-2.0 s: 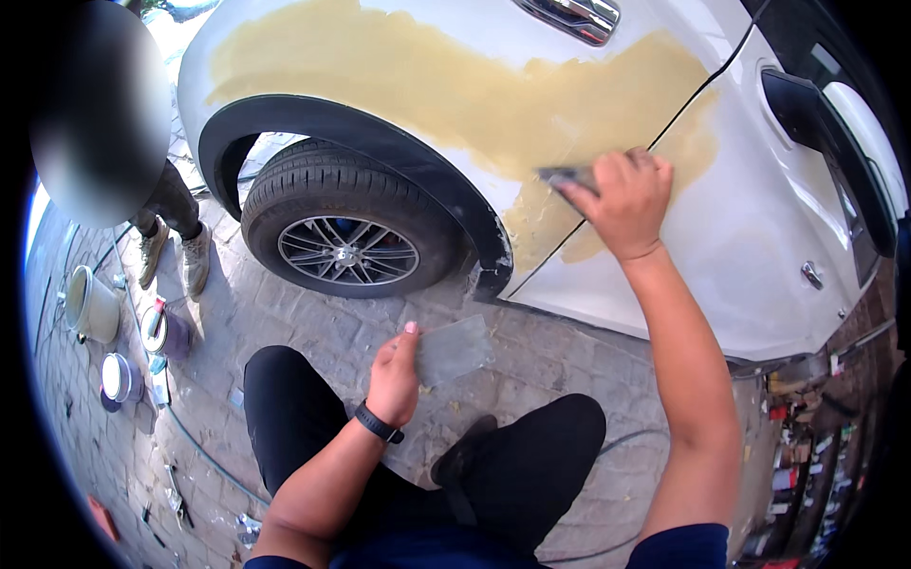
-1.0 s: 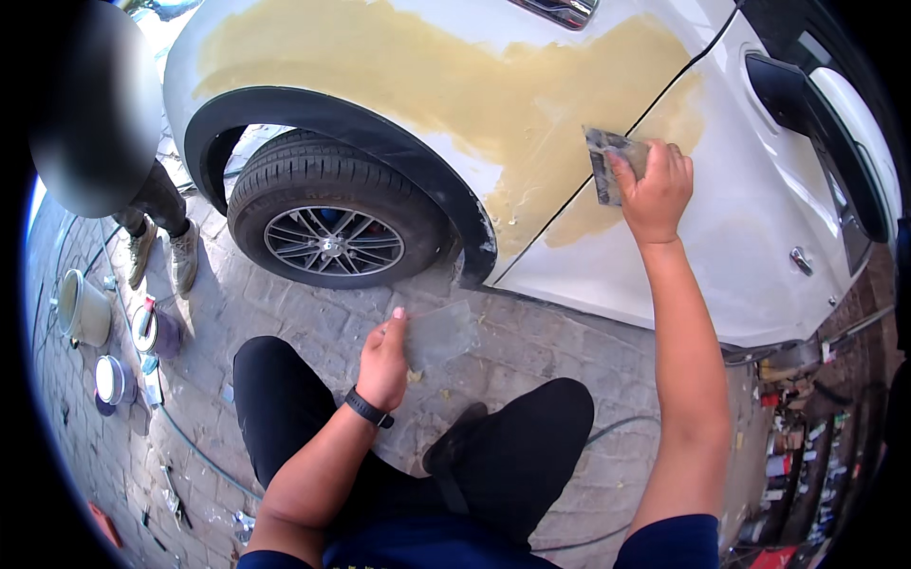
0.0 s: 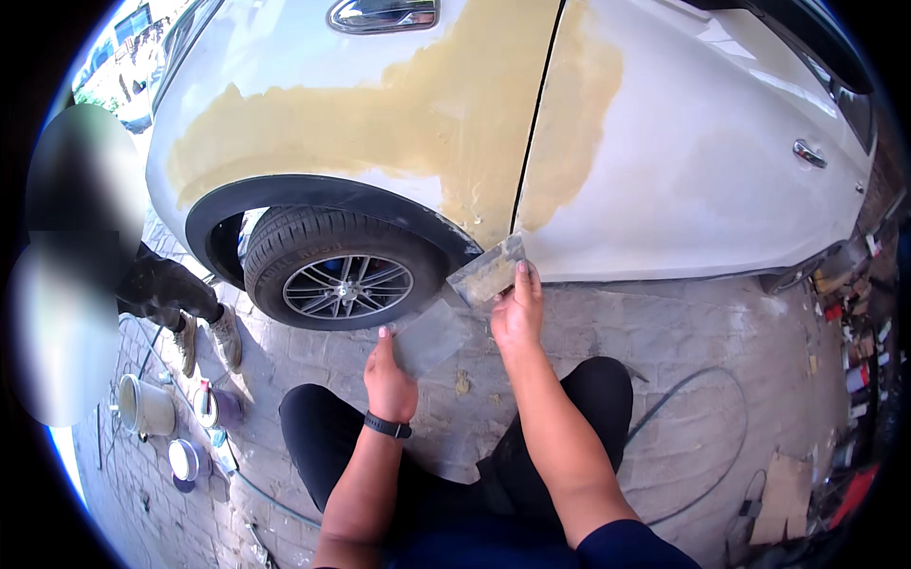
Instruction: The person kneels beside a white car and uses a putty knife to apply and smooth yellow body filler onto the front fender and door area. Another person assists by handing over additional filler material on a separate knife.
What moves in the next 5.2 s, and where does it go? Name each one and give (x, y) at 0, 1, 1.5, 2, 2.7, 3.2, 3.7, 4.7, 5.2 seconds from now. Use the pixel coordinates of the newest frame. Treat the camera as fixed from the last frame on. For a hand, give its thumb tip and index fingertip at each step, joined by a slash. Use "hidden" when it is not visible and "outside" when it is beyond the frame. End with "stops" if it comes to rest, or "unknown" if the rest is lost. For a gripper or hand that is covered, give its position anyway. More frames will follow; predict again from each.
filler-stained metal scraper: (487, 272) (466, 237) (467, 243) (469, 216) (471, 193) (472, 183) (473, 172) (477, 188) (476, 159)
right hand: (523, 263)/(518, 258) (505, 234)/(495, 237) (504, 236)/(496, 237) (508, 213)/(498, 215) (514, 191)/(506, 194) (518, 173)/(514, 178) (518, 170)/(512, 174) (520, 181)/(514, 185) (525, 154)/(516, 160)

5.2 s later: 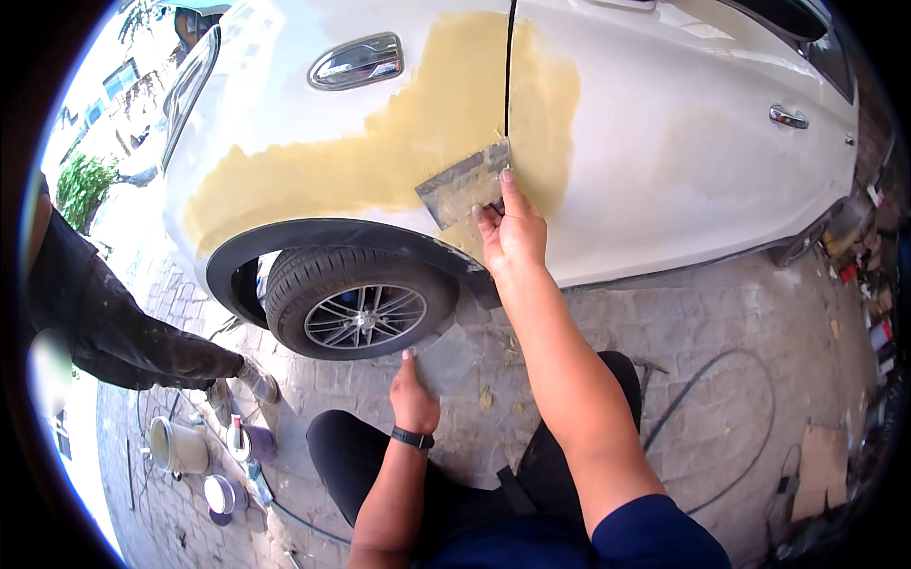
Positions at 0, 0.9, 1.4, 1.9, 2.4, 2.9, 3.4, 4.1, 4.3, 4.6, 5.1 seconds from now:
filler-stained metal scraper: (464, 185) (497, 281) (470, 347) (571, 278) (569, 280) (570, 279) (588, 270) (574, 278) (579, 281) (550, 285) (477, 363)
clean gray metal scraper: (446, 358) (445, 357) (434, 345) (555, 272) (554, 277) (556, 273) (579, 261) (560, 268) (565, 275) (528, 282) (463, 372)
left hand: (407, 356)/(424, 352) (408, 352)/(427, 349) (422, 358)/(434, 336) (494, 179)/(480, 111) (469, 241)/(504, 194) (457, 304)/(492, 266) (476, 272)/(497, 228) (463, 353)/(484, 332) (490, 286)/(500, 248) (498, 348)/(493, 319) (560, 434)/(565, 387)
right hand: (507, 174)/(501, 180) (515, 257)/(512, 264) (467, 330)/(464, 324) (584, 262)/(571, 253) (586, 265)/(572, 254) (586, 263)/(573, 254) (608, 258)/(589, 247) (593, 262)/(579, 254) (598, 266)/(584, 259) (568, 270)/(555, 263) (475, 348)/(482, 347)

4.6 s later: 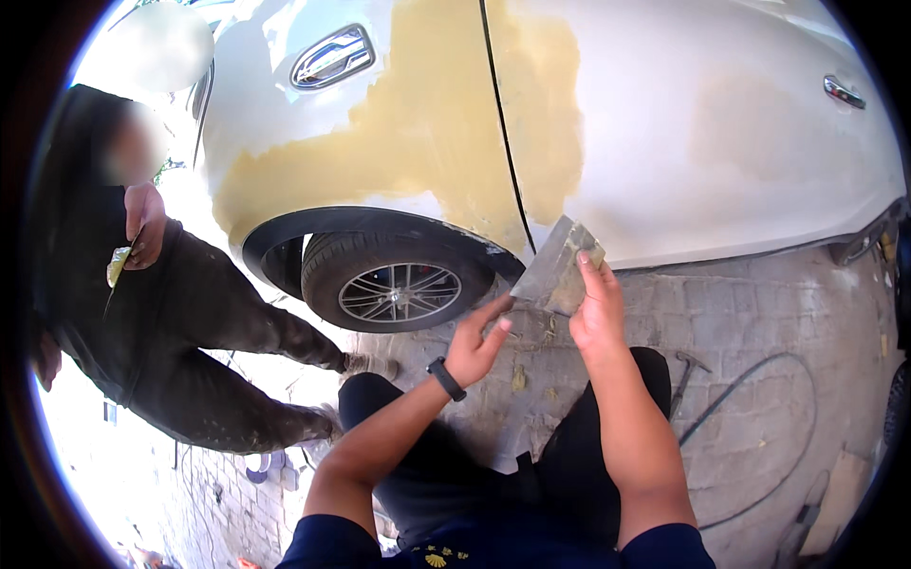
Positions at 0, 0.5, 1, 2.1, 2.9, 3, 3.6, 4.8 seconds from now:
filler-stained metal scraper: (567, 269) (496, 343) (499, 343) (503, 306) (467, 368) (475, 352) (506, 367) (495, 357)
clean gray metal scraper: (544, 265) (482, 352) (477, 350) (483, 299) (443, 384) (449, 381) (429, 375) (478, 366)
left hand: (509, 331)/(510, 300) (553, 429)/(560, 381) (466, 348)/(446, 321) (433, 350)/(429, 310) (453, 380)/(464, 364) (449, 380)/(460, 365) (404, 365)/(414, 380) (388, 333)/(404, 311)
right hand: (585, 254)/(575, 246) (494, 329)/(504, 327) (498, 333)/(493, 329) (518, 301)/(510, 290) (472, 354)/(475, 347) (482, 338)/(485, 331) (507, 352)/(514, 356) (490, 354)/(495, 357)

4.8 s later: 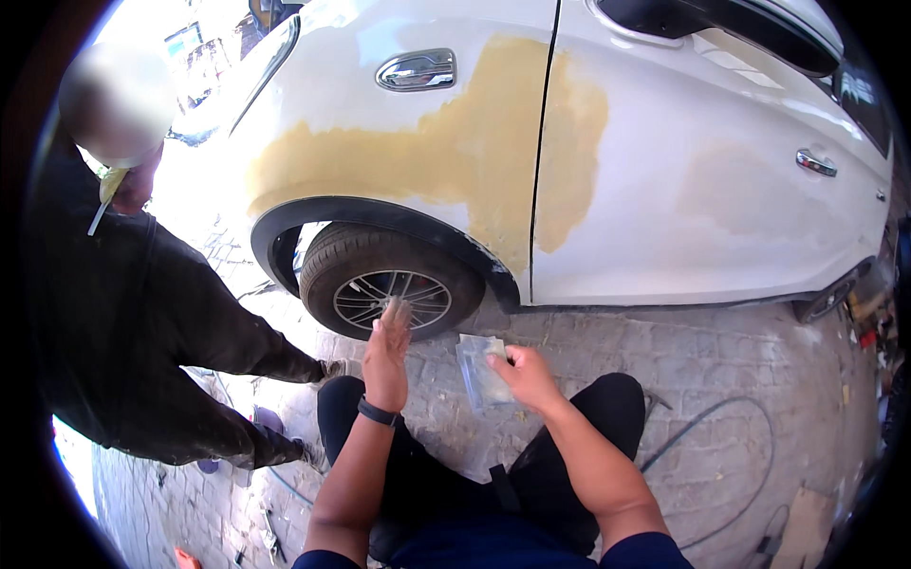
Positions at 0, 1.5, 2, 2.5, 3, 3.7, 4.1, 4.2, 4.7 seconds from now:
filler-stained metal scraper: (488, 368) (443, 343) (450, 347) (451, 347) (472, 388) (450, 370) (445, 378) (457, 389) (443, 378)
clean gray metal scraper: (471, 376) (427, 330) (435, 337) (428, 349) (469, 356) (503, 356) (461, 408) (478, 401) (496, 360)
left hand: (400, 330)/(413, 313) (430, 365)/(439, 348) (437, 372)/(444, 353) (443, 375)/(440, 354) (457, 397)/(461, 371) (433, 383)/(446, 361) (428, 393)/(456, 370) (433, 396)/(460, 372) (438, 388)/(448, 371)
right hand: (485, 365)/(488, 368) (558, 325)/(549, 338) (561, 330)/(551, 362) (493, 341)/(484, 336) (504, 334)/(492, 331) (502, 341)/(500, 336) (457, 394)/(455, 387) (468, 399)/(459, 390) (501, 338)/(501, 331)

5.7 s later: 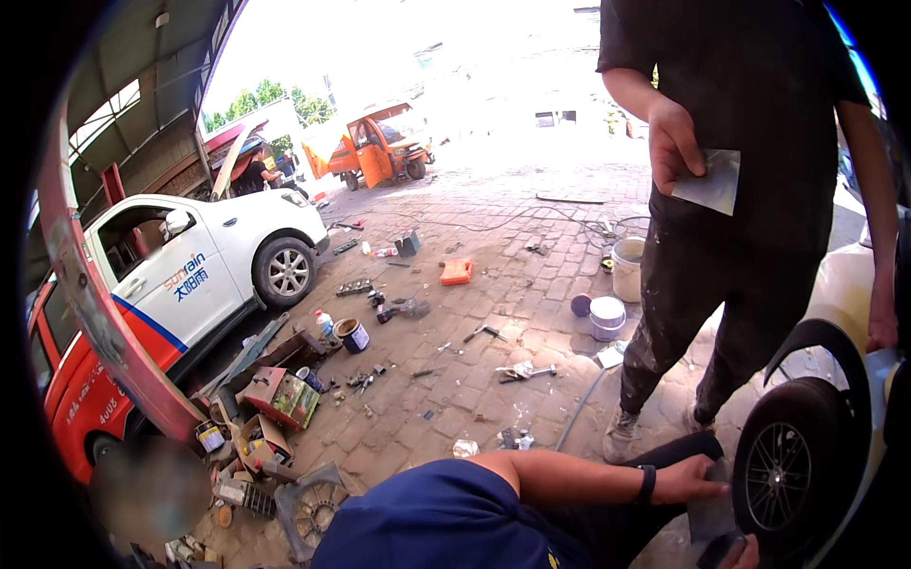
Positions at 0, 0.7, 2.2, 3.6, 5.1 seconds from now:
filler-stained metal scraper: (710, 505) (739, 483) (734, 562) hidden (754, 529)
clean gray metal scraper: (719, 551) (739, 558) outside hidden hidden
left hand: (731, 482)/(717, 492) (732, 460)/(730, 485) (767, 552)/(788, 538) outside (749, 513)/(746, 522)
right hand: (741, 559)/(751, 555) (751, 563)/(774, 551) outside unknown

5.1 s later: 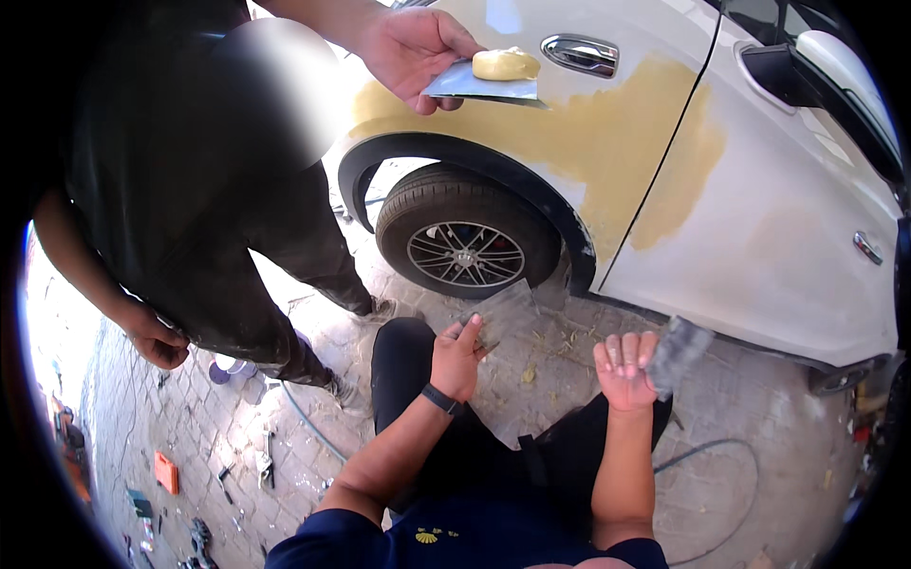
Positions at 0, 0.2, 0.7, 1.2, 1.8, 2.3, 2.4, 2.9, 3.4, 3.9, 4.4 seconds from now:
filler-stained metal scraper: (501, 313) (509, 304) (498, 299) (504, 315) (520, 286) (512, 278) (507, 282) (512, 312) (541, 326) (560, 333) (566, 282)
clean gray metal scraper: (678, 356) (574, 311) (661, 253) (611, 128) (576, 159) (549, 183) (542, 191) (553, 261) (585, 300) (606, 324) (594, 338)
lump of yellow body filler: (505, 65) (505, 65) (505, 65) (505, 65) (505, 65) (503, 195) (494, 207) (503, 317) (547, 336) (567, 334) (593, 280)
left hand: (479, 317)/(487, 321) (479, 308)/(491, 310) (465, 313)/(477, 305) (449, 316)/(478, 310) (472, 274)/(497, 274) (453, 268)/(483, 263) (449, 272)/(481, 265) (453, 296)/(484, 289) (492, 310)/(521, 306) (521, 307)/(540, 305) (536, 297)/(546, 292)
right hand: (646, 350)/(629, 360) (602, 326)/(590, 325) (685, 252)/(678, 232) (605, 96)/(605, 91) (575, 130)/(582, 115) (544, 157)/(554, 131) (540, 167)/(549, 136) (559, 245)/(560, 202) (611, 301)/(628, 295) (616, 337)/(606, 326) (614, 336)/(612, 328)

